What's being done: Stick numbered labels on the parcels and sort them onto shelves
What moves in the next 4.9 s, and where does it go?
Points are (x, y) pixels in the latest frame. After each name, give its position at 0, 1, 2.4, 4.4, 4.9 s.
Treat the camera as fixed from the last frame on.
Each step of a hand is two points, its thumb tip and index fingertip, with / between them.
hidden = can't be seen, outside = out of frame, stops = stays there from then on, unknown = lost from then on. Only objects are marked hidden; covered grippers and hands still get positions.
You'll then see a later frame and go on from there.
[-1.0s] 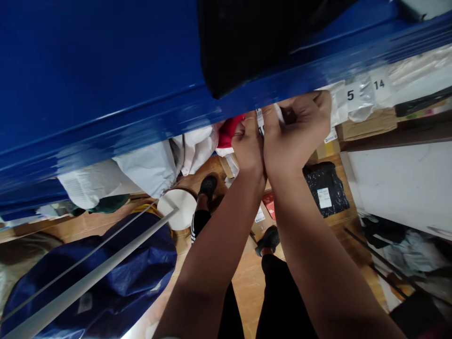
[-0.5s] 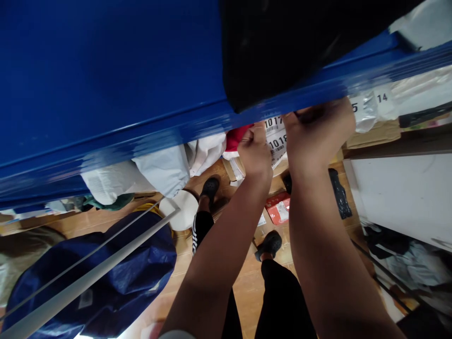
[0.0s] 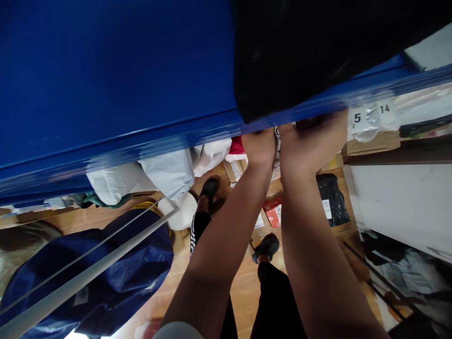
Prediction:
strip of numbered labels: (277, 143) (240, 183) (252, 151) (209, 169) (218, 166)
left hand: (274, 111)/(273, 115) (233, 175)/(228, 165) (244, 132)/(249, 141) unknown
right hand: (289, 111)/(309, 105) (230, 130)/(229, 126) (250, 121)/(253, 121) (208, 152)/(210, 143) (208, 142)/(215, 137)

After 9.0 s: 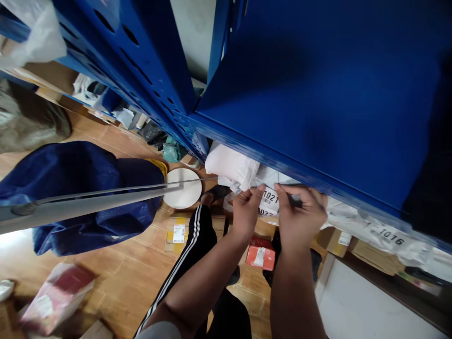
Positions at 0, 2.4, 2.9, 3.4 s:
strip of numbered labels: (267, 207) (204, 195) (206, 195) (207, 183)
left hand: (264, 185)/(261, 202) (199, 191)/(200, 193) (201, 188)/(202, 183) (200, 179)/(204, 183)

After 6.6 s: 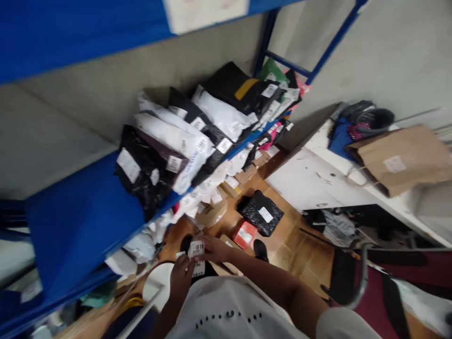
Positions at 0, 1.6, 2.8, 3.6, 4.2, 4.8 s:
strip of numbered labels: (197, 258) (319, 328) (268, 252) (275, 262) (267, 260) (265, 260)
left hand: (195, 262)/(195, 271) outside (261, 241)/(264, 242) (272, 252)/(270, 248) (257, 248)/(258, 250) (257, 249)/(258, 247)
right hand: (194, 262)/(191, 244) (320, 305)/(313, 298) (264, 239)/(264, 239) (278, 232)/(279, 230) (259, 241)/(258, 233) (262, 248)/(260, 245)

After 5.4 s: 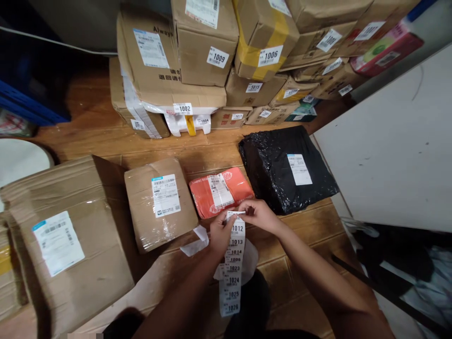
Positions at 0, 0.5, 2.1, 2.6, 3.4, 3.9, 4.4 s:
strip of numbered labels: (233, 264) (237, 275) (106, 338) outside outside outside outside
left hand: (235, 216)/(236, 217) (249, 250)/(243, 255) (106, 311)/(122, 309) outside outside outside outside
right hand: (239, 216)/(240, 215) (268, 180)/(264, 185) (102, 310)/(123, 297) (130, 296)/(137, 293) outside/(61, 332) outside outside/(83, 332)

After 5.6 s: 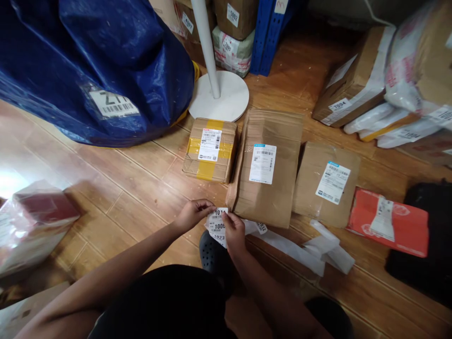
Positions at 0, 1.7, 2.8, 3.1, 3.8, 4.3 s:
strip of numbered labels: (220, 227) (242, 214) hidden hidden hidden hidden
left hand: (216, 209)/(215, 211) (215, 189)/(211, 191) unknown
right hand: (223, 213)/(219, 216) (246, 201)/(241, 213) unknown

